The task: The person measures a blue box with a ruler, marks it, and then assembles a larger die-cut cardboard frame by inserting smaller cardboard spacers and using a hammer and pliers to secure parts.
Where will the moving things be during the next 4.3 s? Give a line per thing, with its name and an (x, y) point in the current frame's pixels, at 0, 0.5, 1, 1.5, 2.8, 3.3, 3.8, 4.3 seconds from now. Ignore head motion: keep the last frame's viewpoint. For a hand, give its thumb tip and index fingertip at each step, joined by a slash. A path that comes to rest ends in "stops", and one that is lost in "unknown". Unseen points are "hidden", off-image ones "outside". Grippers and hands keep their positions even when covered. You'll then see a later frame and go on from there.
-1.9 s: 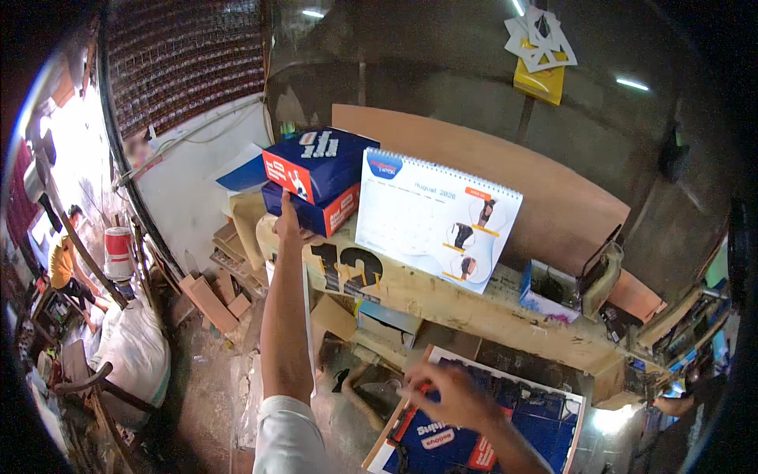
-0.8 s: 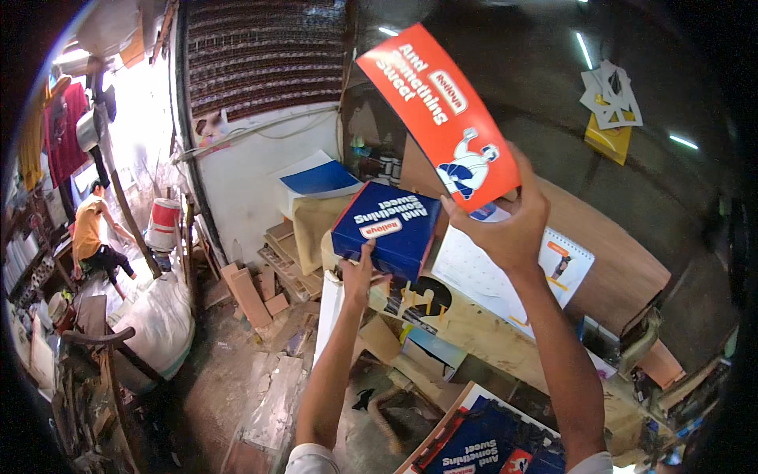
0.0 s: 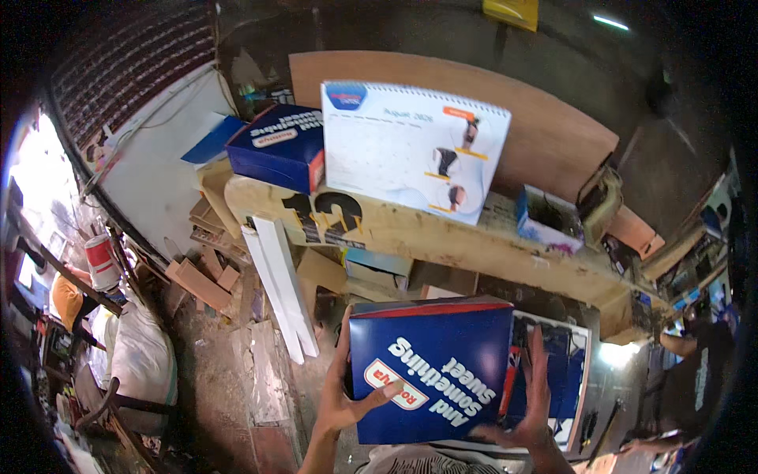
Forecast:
blue and red printed box: (430, 370) (439, 417) (444, 394) (452, 391) hidden hidden hidden hidden
blue and red printed box: (278, 147) (278, 147) (278, 147) (263, 145) outside hidden hidden hidden
left hand: (400, 387)/(352, 317) (409, 411)/(394, 375) (374, 335)/(344, 309) (281, 150)/(267, 164) unknown
right hand: (471, 433)/(545, 335) (489, 428)/(523, 361) (483, 374)/(487, 356) (503, 396)/(522, 382) unknown

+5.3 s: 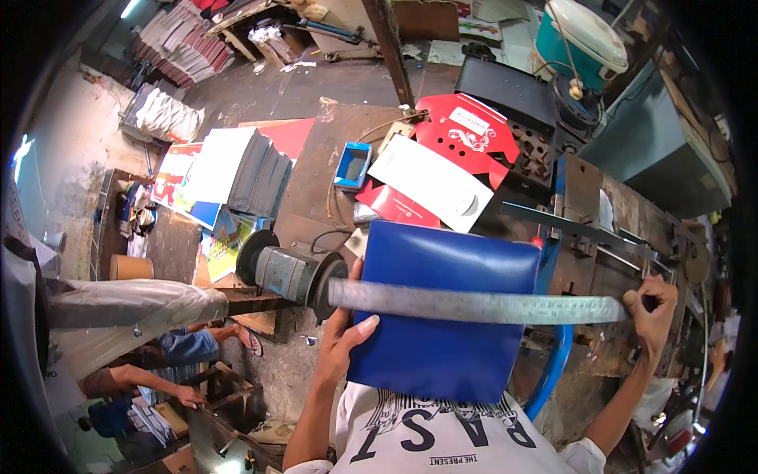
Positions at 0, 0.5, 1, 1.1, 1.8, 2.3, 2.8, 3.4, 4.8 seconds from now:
blue and red printed box: (441, 313) (447, 335) (442, 334) (441, 335) (444, 337) (445, 338) (451, 344) (417, 340) (425, 368)
long steel ruler: (497, 308) (520, 350) (519, 354) (518, 354) (533, 356) (499, 359) (504, 370) (542, 365) (524, 313)
left hand: (374, 324)/(360, 264) (375, 366)/(359, 300) stops
right hand: (625, 298)/(645, 292) (632, 323)/(652, 313) (636, 323)/(654, 315) (635, 322)/(654, 314) (628, 329)/(647, 319) (559, 361)/(575, 336) (553, 370)/(560, 349) (538, 379)/(535, 361) (530, 325)/(522, 314)

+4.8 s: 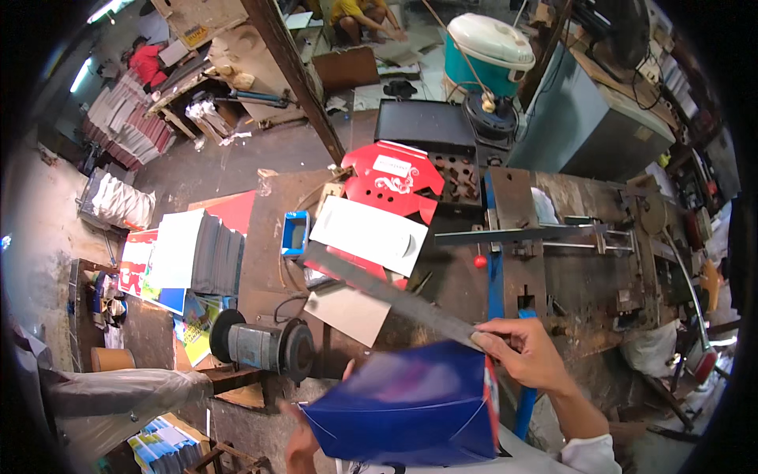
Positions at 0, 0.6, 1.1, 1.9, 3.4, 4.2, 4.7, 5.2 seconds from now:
blue and red printed box: (405, 403) (391, 356) (397, 377) (404, 379) (403, 389) (389, 384) (388, 380) (365, 359)
long steel ruler: (462, 332) (475, 340) (485, 346) (476, 347) (470, 359) (487, 357) (483, 359) (526, 267)
left hand: (323, 396)/(340, 388) (321, 368)/(318, 347) (351, 396)/(312, 349) (344, 410)/(316, 358) (344, 408)/(310, 357) (289, 391)/(307, 366) (290, 386)/(310, 360) (288, 372)/(312, 352)
right hand: (479, 339)/(470, 332) (536, 284)/(522, 288) (508, 341)/(505, 327) (507, 335)/(507, 321) (515, 338)/(515, 323) (512, 360)/(497, 340) (507, 364)/(494, 344) (548, 281)/(547, 266)

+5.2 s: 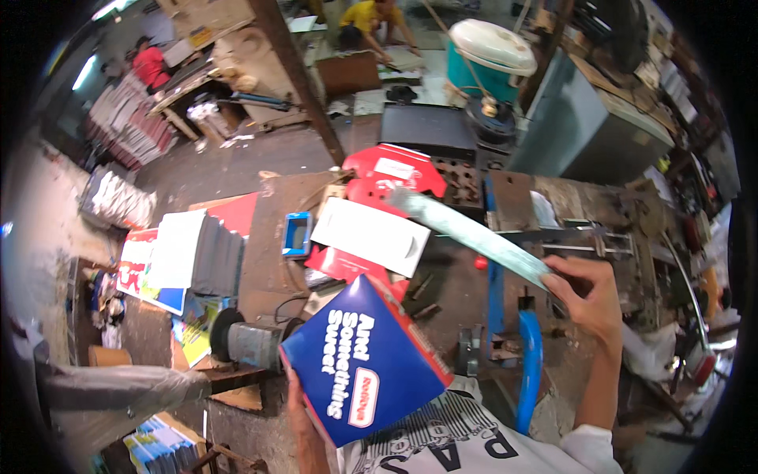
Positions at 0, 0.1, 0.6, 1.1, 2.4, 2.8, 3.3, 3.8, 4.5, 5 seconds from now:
blue and red printed box: (365, 359) (361, 343) (257, 227) (289, 222) hidden hidden hidden hidden hidden hidden
long steel ruler: (527, 267) (533, 279) (499, 312) (456, 328) hidden hidden hidden hidden hidden hidden
left hand: (287, 371)/(311, 352) (287, 367)/(291, 344) (231, 265)/(252, 256) (267, 249)/(269, 252) outside outside outside (379, 430)/(396, 419) outside outside
right hand: (548, 280)/(547, 265) (545, 285)/(546, 274) (507, 312)/(511, 299) (414, 320)/(416, 307) outside outside outside outside outside outside

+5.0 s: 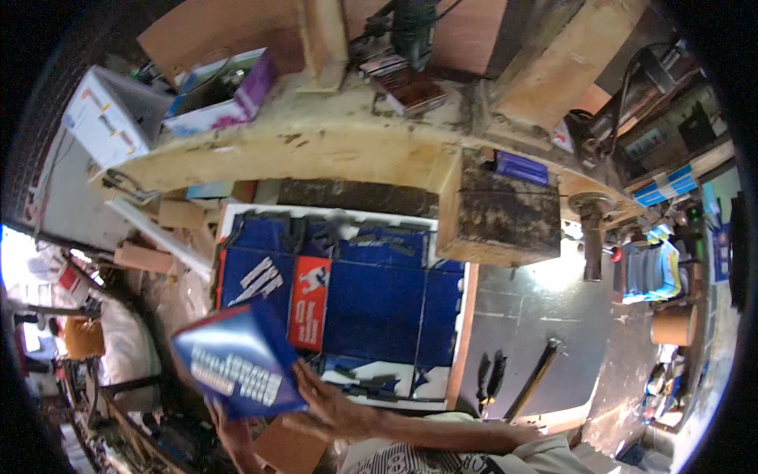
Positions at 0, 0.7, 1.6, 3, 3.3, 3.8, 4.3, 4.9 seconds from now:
blue and red printed box: (240, 359) (260, 381) hidden (80, 168) (80, 168) (80, 168) hidden hidden
left hand: (221, 404)/(218, 388) (256, 431)/(245, 404) unknown
right hand: (297, 421)/(296, 373) (340, 458)/(333, 364) (403, 403)/(397, 391) (303, 385)/(310, 385) (424, 367)/(422, 359) (412, 388)/(409, 384) (415, 437)/(415, 427) (356, 373)/(353, 366)

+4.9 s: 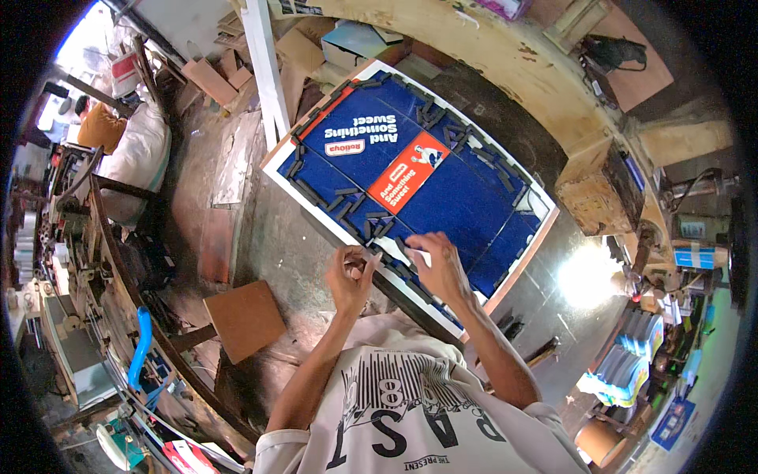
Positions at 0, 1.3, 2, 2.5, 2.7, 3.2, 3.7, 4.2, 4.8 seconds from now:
small dark rubber strips: (358, 260) (359, 253) (356, 255) (372, 265) (348, 277) (347, 254) stops
left hand: (372, 260)/(359, 252) (375, 252)/(350, 243) (378, 254)/(350, 243) (376, 267)/(362, 247) (355, 280)/(355, 266) (354, 255)/(354, 244) stops
right hand: (411, 254)/(411, 247) (383, 230)/(395, 231) (382, 236)/(398, 229) (382, 260)/(397, 254) (385, 254)/(390, 236) (381, 231)/(383, 212) (386, 230)/(383, 209) (382, 225)/(381, 204) (385, 230)/(383, 213)

